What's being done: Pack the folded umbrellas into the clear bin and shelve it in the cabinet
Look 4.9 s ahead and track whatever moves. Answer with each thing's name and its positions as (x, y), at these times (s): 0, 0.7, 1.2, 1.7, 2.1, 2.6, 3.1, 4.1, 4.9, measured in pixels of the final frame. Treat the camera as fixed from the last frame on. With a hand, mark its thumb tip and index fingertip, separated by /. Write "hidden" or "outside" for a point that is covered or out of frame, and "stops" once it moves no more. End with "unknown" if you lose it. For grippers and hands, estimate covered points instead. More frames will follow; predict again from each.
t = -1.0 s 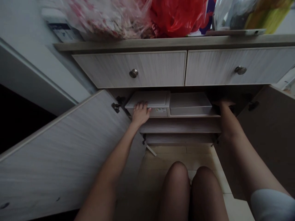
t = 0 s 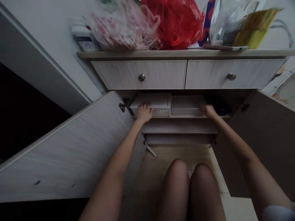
light wood cabinet door: (81, 153) (81, 153) (88, 158) (132, 154) (149, 133) (152, 125) (152, 122) (151, 119) (151, 124)
light wood cabinet door: (263, 141) hidden hidden (243, 143) (225, 131) (216, 125) (214, 121) (214, 120) (217, 125)
left hand: (152, 109)/(150, 104) (128, 119)/(127, 106) (29, 200)/(49, 187) (119, 175)/(120, 168) (167, 140)/(166, 138) (177, 123)/(177, 122) (179, 116)/(178, 115) (180, 112)/(179, 112) (176, 108)/(176, 116)

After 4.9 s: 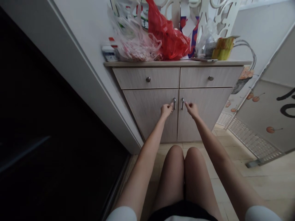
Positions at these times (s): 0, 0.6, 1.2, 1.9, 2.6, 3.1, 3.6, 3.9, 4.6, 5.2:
light wood cabinet door: (153, 114) (153, 114) (153, 114) (154, 114) (151, 121) (144, 128) (130, 136) (119, 136) (107, 133) (107, 133)
light wood cabinet door: (203, 113) (203, 113) (203, 113) (203, 114) (210, 118) (216, 122) (228, 131) (241, 131) (251, 130) (251, 130)
left hand: (173, 102)/(173, 109) (166, 105)/(169, 116) unknown
right hand: (184, 101)/(188, 107) (195, 103)/(194, 114) (189, 104)/(189, 112) (182, 106)/(182, 107) (201, 124)/(199, 124) (218, 134)/(215, 133) (245, 142)/(242, 142) (265, 144)/(263, 146) unknown

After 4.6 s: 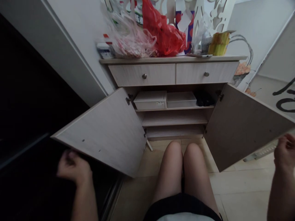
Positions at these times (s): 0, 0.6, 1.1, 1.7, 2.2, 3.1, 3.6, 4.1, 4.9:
clear plastic bin: (181, 100) (182, 99) (181, 100) (185, 104) (184, 131) (182, 136) (182, 135) (182, 135) (184, 137)
blue plaid folded umbrella: (200, 99) (200, 99) (200, 99) (200, 99) (200, 99) (200, 99) (199, 97) (197, 97) (184, 128)
left hand: (75, 152)/(73, 152) (167, 103)/(167, 103) (168, 102)/(168, 103) (170, 109)/(171, 110) (164, 140)/(167, 139) unknown

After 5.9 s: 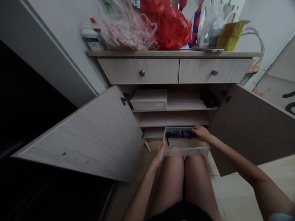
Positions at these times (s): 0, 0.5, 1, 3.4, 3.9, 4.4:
dark plaid folded umbrella: (207, 99) (207, 98) (208, 99) (185, 140) stops
navy folded umbrella: (213, 100) hidden hidden hidden (204, 102) (189, 139)
right hand: (197, 137)/(193, 133) (205, 104)/(209, 102) (208, 103)/(210, 102) unknown

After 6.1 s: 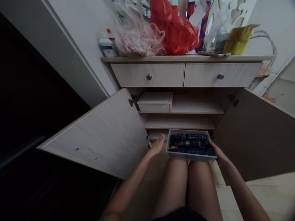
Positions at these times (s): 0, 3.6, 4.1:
clear plastic bin: (191, 145) (199, 115) (199, 116)
white plastic drawer housing: (155, 102) (157, 110) (161, 111)
left hand: (165, 134)/(164, 133) (140, 112)/(141, 112) (144, 113)/(145, 113)
right hand: (208, 140)/(205, 142) (216, 112)/(212, 112) (213, 109)/(208, 111)

